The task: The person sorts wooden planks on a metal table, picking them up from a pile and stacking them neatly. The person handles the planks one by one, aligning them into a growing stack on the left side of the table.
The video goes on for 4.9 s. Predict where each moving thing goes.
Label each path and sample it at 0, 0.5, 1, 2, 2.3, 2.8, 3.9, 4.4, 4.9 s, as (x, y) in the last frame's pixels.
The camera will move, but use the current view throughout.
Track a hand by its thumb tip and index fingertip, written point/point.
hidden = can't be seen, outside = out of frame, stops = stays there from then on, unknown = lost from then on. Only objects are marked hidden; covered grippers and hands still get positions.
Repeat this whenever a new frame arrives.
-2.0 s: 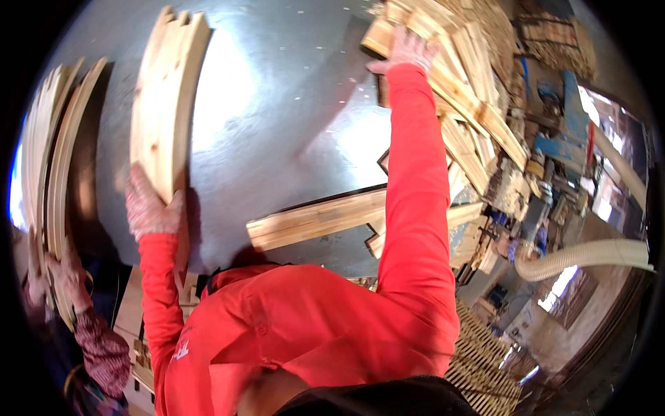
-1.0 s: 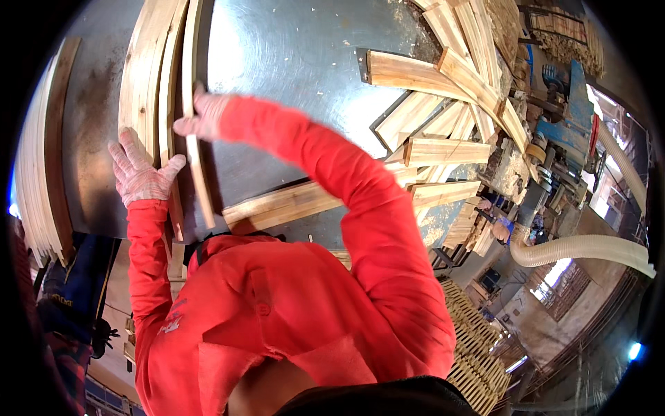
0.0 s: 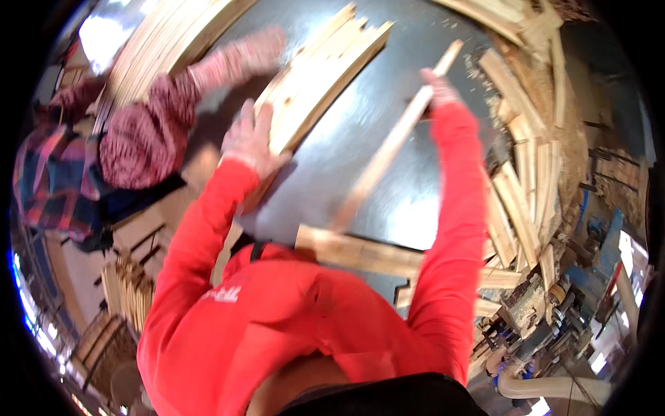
bundle of wooden planks: (312, 94) (307, 71) hidden hidden hidden hidden hidden hidden hidden
pale wooden plank: (497, 218) (497, 218) (518, 212) (350, 157) (324, 169) (337, 185) (279, 206) (335, 199) (347, 170)
pale wooden plank: (516, 213) (516, 213) (516, 213) (431, 181) (402, 154) (330, 146) (287, 179) hidden hidden
pale wooden plank: (390, 260) (390, 260) (390, 260) (390, 260) (390, 260) (390, 260) (376, 192) (345, 147) (347, 131)
left hand: (283, 155)/(264, 105) (267, 146)/(254, 140) (365, 186)/(361, 153) (314, 143)/(311, 135) (301, 149)/(303, 148) (334, 155)/(326, 152) (268, 135)/(269, 123) (336, 176)/(303, 134) (317, 179)/(292, 131)
right hand: (418, 71)/(420, 79) (393, 135)/(413, 124) (434, 171)/(454, 147) (397, 168)/(424, 126) (433, 212)/(446, 188) (354, 176)/(378, 151) (397, 234)/(416, 202) (347, 148)/(354, 140) (464, 256)/(477, 287)

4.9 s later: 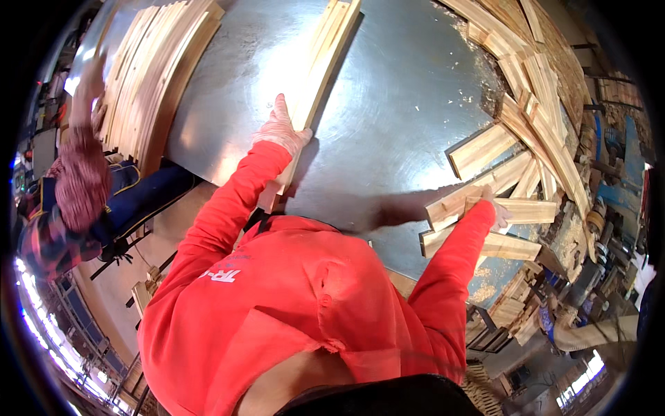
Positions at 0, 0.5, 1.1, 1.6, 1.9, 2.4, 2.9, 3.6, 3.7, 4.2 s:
pale wooden plank: (310, 88) (292, 97) (233, 87) (239, 103) (235, 77) hidden hidden hidden hidden hidden
pale wooden plank: (325, 83) (308, 101) hidden hidden hidden hidden hidden hidden hidden hidden
pale wooden plank: (514, 211) (367, 103) (291, 86) (231, 86) (233, 65) hidden hidden hidden hidden hidden
brown-streaked wooden plank: hidden hidden (295, 69) (295, 69) (295, 69) (295, 69) (287, 69) (245, 90) (248, 88) (267, 128)
pale wooden plank: hidden hidden hidden hidden (453, 39) (420, 6) (381, 34) (361, 101) stops
left hand: (308, 132)/(274, 96) (294, 126)/(274, 97) (230, 115)/(218, 101) (226, 112)/(248, 103) (225, 121)/(220, 117) (179, 76)/(211, 80) (324, 107)/(288, 77) (243, 98)/(268, 82) (248, 96)/(274, 87) (230, 100)/(241, 90)
right hand: (485, 187)/(509, 219) (350, 147)/(362, 125) (268, 147)/(287, 120) (265, 127)/(268, 117) (238, 135)/(244, 110) (396, 34)/(427, 4) (381, 56)/(409, 25) (274, 138)/(290, 120) (265, 145)/(271, 134) (351, 164)/(351, 157)

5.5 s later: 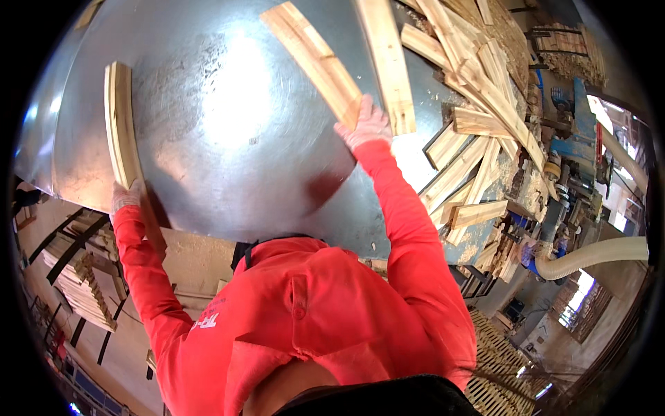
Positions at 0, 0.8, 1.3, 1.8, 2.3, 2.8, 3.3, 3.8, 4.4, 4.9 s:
brown-streaked wooden plank: (125, 156) (145, 151) stops
pale wooden plank: (320, 68) (326, 88) (313, 95) (321, 103) (319, 102) (312, 67) (286, 43) (293, 45) (294, 77) (315, 88)
pale wooden plank: (387, 52) (305, 97) (299, 104) hidden hidden hidden hidden hidden hidden hidden
pale wooden plank: hidden (421, 28) (330, 28) (322, 88) (304, 88) (281, 91) (257, 80) hidden hidden hidden
pale wooden plank: hidden hidden (465, 96) (440, 136) (329, 88) (307, 101) (272, 87) hidden hidden hidden
pale wooden plank: hidden hidden hidden hidden (441, 55) (453, 79) (288, 73) (282, 75) hidden hidden
pale wooden plank: hidden hidden hidden hidden (425, 3) (425, 3) (425, 3) (410, 15) (445, 48) (445, 48)
pale wooden plank: hidden hidden hidden hidden hidden hidden (504, 77) (504, 77) (494, 106) (405, 110)
left hand: (139, 180)/(123, 182) (308, 131)/(304, 138) (301, 130)/(298, 137) (308, 123)/(293, 125) (308, 121)/(297, 118) (304, 121)/(264, 103) (267, 132)/(220, 102) (263, 140)/(227, 102) (264, 140)/(232, 101) (278, 152)/(238, 113)
right hand: (334, 131)/(368, 96) (330, 152)/(345, 111) (388, 90)/(389, 61) (421, 120)/(458, 117) (313, 108)/(333, 69) (405, 79)/(414, 41) (279, 34)/(302, 26) (344, 57)/(396, 49) (432, 97)/(448, 69) (333, 53)/(354, 43)

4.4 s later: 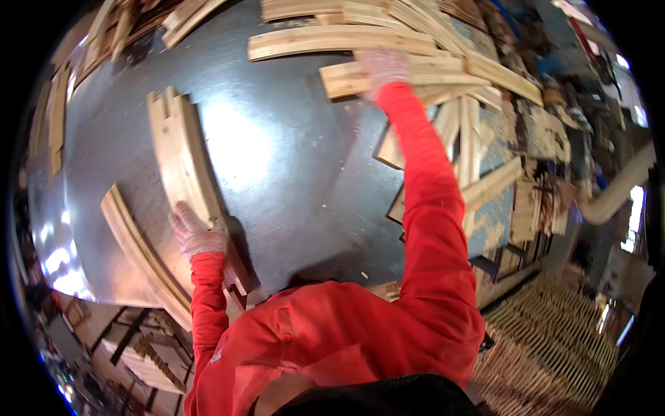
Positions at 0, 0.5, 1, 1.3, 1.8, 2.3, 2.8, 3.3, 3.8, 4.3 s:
pale wooden plank: (175, 187) (193, 191) (183, 182) (176, 188) (176, 196) (159, 193) (162, 195) (160, 215) (174, 201) (64, 143)
pale wooden plank: (338, 40) (338, 40) (338, 40) (338, 40) (338, 40) (338, 40) (163, 76) (247, 142) (203, 210) (138, 43)
pale wooden plank: (395, 75) (237, 178) (229, 201) (228, 208) hidden hidden hidden hidden hidden hidden
pale wooden plank: (490, 185) (490, 185) (492, 195) (489, 208) (209, 194) (168, 175) hidden hidden hidden hidden
pale wooden plank: hidden hidden hidden hidden (320, 54) (268, 123) (185, 182) (173, 200) hidden hidden
left hand: (218, 219)/(177, 202) (232, 225)/(184, 210) (216, 229)/(177, 210) (212, 229)/(173, 212) (224, 238)/(179, 221) (215, 244)/(168, 231) (218, 241)/(172, 225) (214, 236)/(170, 224) (163, 184)/(151, 174) unknown
right hand: (364, 94)/(363, 56) (226, 121)/(251, 93) (448, 189)/(482, 203) (432, 224)/(457, 215) (248, 218)/(236, 190) (265, 150)/(284, 140) (180, 85)/(176, 53) (278, 225)/(284, 199) (200, 164)/(208, 135) (146, 31)/(136, 29)

